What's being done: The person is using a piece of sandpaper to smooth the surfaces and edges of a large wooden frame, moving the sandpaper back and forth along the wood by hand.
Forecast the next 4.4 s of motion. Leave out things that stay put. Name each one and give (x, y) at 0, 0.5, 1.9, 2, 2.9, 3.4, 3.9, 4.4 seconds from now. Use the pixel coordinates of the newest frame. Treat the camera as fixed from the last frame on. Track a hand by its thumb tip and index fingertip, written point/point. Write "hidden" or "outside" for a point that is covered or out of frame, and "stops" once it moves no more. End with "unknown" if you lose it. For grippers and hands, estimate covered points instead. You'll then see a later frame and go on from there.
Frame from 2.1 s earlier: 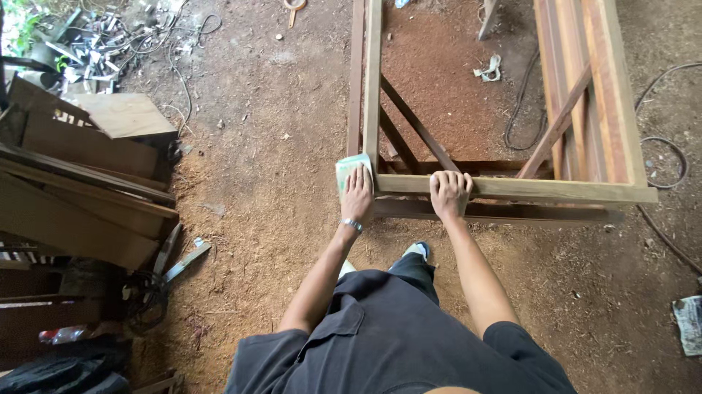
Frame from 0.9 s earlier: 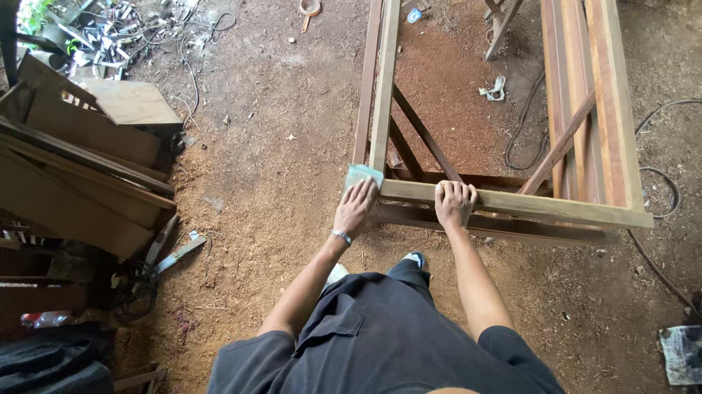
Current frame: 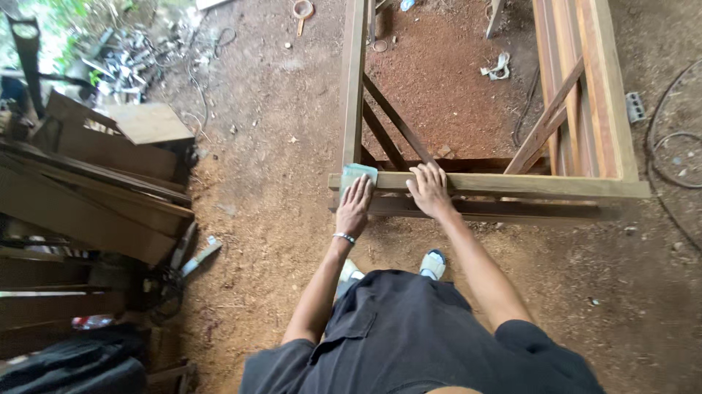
light green sandpaper: (359, 178) (377, 179) (342, 172) (357, 165) (327, 158) (331, 160) (334, 163) (335, 164)
left hand: (358, 203)/(368, 178) (374, 203)/(387, 177) (348, 193)/(351, 167) (364, 188)/(364, 162) (338, 178)/(336, 155) (345, 180)/(338, 157) (348, 181)/(339, 157) (342, 186)/(343, 160)
right hand: (409, 181)/(413, 168) (494, 173)/(494, 174) (490, 163)/(497, 164) (490, 164)/(496, 166) (487, 157)/(492, 157) (491, 158)/(497, 163) stops

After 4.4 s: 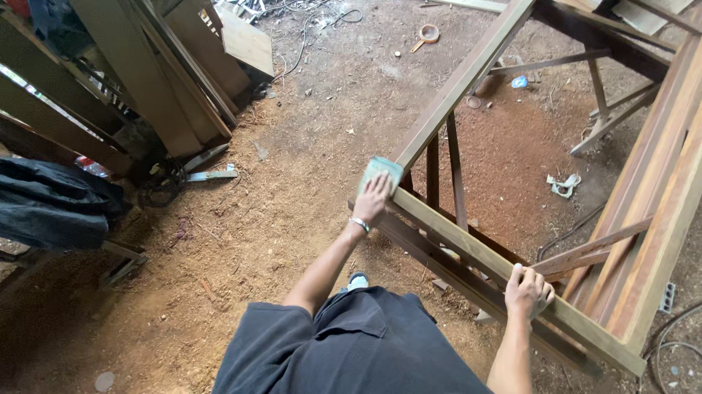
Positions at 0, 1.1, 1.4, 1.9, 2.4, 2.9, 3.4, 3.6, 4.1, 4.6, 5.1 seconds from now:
light green sandpaper: (382, 175) (409, 190) (389, 178) (411, 190) (417, 194) (446, 215) (474, 246) (499, 256) (502, 252) (525, 278) (515, 278)
left hand: (375, 197)/(391, 176) (402, 211)/(419, 194) (391, 202)/(400, 179) (403, 216)/(424, 195) (412, 218)/(429, 196) (445, 236)/(457, 216) (465, 269)/(483, 250) (498, 284)/(510, 261) (496, 274)/(512, 255) (513, 309)/(529, 298) (478, 271)/(494, 247)
right hand: (518, 262)/(521, 270) (521, 260)/(524, 268) (519, 263)/(522, 268) (524, 264)/(525, 273) (519, 266)/(519, 274) (556, 296)/(555, 291) (607, 330)/(615, 322) (605, 325)/(598, 318) (607, 330)/(598, 327) (529, 287)/(544, 276) (474, 285)/(516, 268)

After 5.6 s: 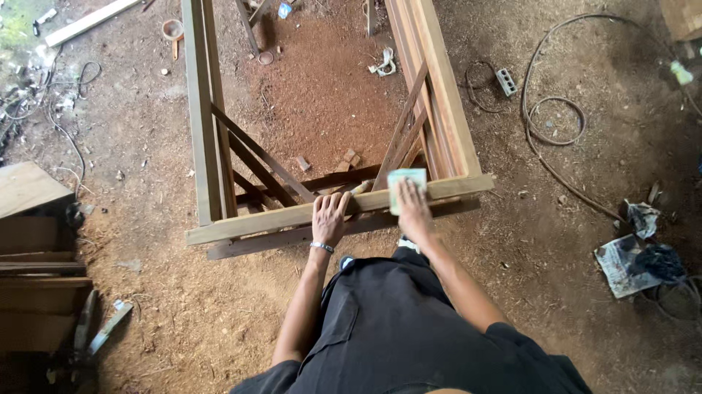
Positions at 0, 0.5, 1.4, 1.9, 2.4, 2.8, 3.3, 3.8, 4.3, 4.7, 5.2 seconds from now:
light green sandpaper: (407, 186) (447, 170) (469, 175) (468, 166) (471, 156) (470, 151) (468, 146) (458, 124) (461, 123) (466, 136) (468, 144)
left hand: (360, 213)/(347, 191) (358, 211)/(346, 187) (342, 217)/(342, 197) (349, 217)/(341, 190) (354, 219)/(341, 196) (363, 218)/(342, 193) (426, 197)/(403, 173) (422, 183)/(418, 160) (422, 178)/(417, 162) (423, 183)/(417, 168) (439, 197)/(422, 178)
right hand: (411, 205)/(398, 180) (440, 191)/(440, 164) (456, 195)/(459, 163) (448, 177)/(460, 158) (451, 166)/(463, 148) (451, 161)/(463, 143) (446, 164)/(457, 140) (444, 144)/(444, 123) (449, 146)/(447, 123) (453, 159)/(452, 136) (452, 166)/(454, 142)

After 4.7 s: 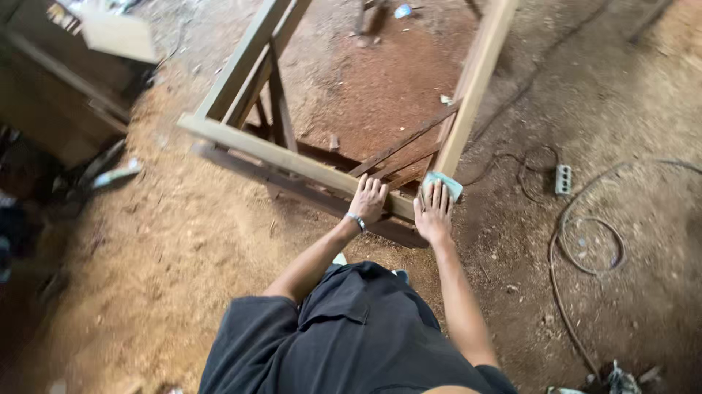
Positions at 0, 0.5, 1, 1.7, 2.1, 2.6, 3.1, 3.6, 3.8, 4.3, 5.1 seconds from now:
light green sandpaper: (441, 188) (437, 196) (437, 185) (425, 164) (430, 162) (436, 136) (461, 96) (458, 87) (461, 93) (452, 151) (446, 145)
left hand: (379, 201)/(383, 185) (378, 219)/(376, 193) (387, 219)/(384, 188) (436, 222)/(409, 190) (436, 224)/(408, 193) (439, 212)/(418, 180) (455, 206)/(425, 186) (442, 188)/(397, 186) (452, 189)/(404, 187) (458, 197)/(413, 193) (453, 188)/(407, 195)
right hand: (417, 199)/(431, 181) (412, 205)/(429, 187) (412, 197)/(422, 179) (412, 187)/(411, 165) (423, 186)/(415, 167) (427, 158)/(422, 140) (450, 114)/(443, 99) (450, 106)/(442, 90) (451, 111)/(443, 94) (456, 174)/(442, 159) (458, 164)/(440, 153)

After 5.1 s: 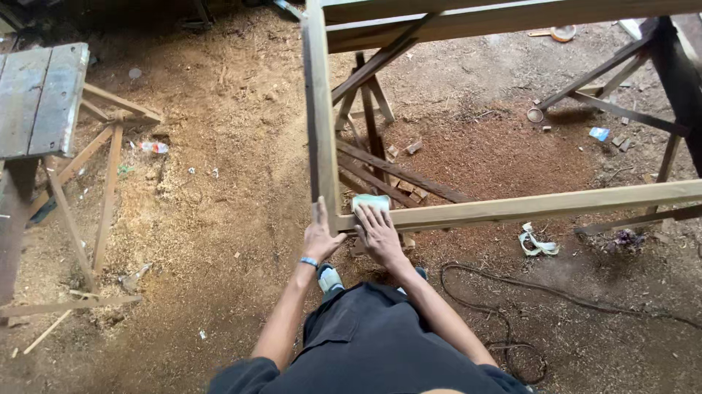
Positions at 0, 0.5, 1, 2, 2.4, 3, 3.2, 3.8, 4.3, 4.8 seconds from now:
light green sandpaper: (371, 207) (452, 196) (415, 213) (396, 204) (479, 202) (414, 210) (416, 207) (436, 200) (431, 210) (519, 198)
left hand: (343, 239)/(314, 200) (334, 235)/(317, 197) (336, 241)/(343, 207) (344, 237)/(335, 214) (344, 240)/(330, 218) stops
right hand: (359, 226)/(360, 205) (427, 207)/(440, 188) (403, 231)/(405, 211) (380, 213)/(381, 203) (462, 208)/(467, 195) (397, 227)/(402, 207) (401, 229)/(405, 206) (425, 211)/(420, 198) (417, 216)/(415, 207) (504, 197)/(502, 196)

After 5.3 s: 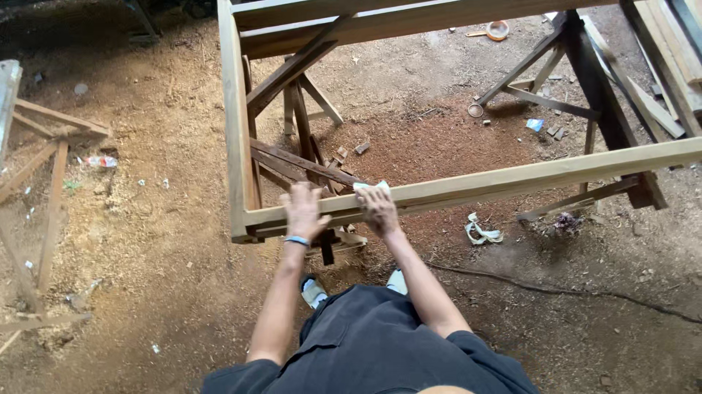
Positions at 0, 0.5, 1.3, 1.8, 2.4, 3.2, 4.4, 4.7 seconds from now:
light green sandpaper: (372, 192) (522, 172) (381, 200) (407, 195) (502, 180) (549, 167) (426, 181) (453, 178)
left hand: (329, 218)/(316, 190) (363, 226)/(352, 199) (361, 216)/(357, 202) (371, 225)/(358, 201) (406, 223)/(390, 192) (432, 216)/(422, 189) (407, 202)/(403, 185) (406, 204)/(403, 187)
right hand: (363, 195)/(362, 188) (511, 169)/(507, 171) (367, 206)/(369, 198) (394, 200)/(395, 193) (484, 186)/(484, 184) (534, 174)/(534, 165) (411, 199)/(414, 182) (442, 191)/(441, 175)

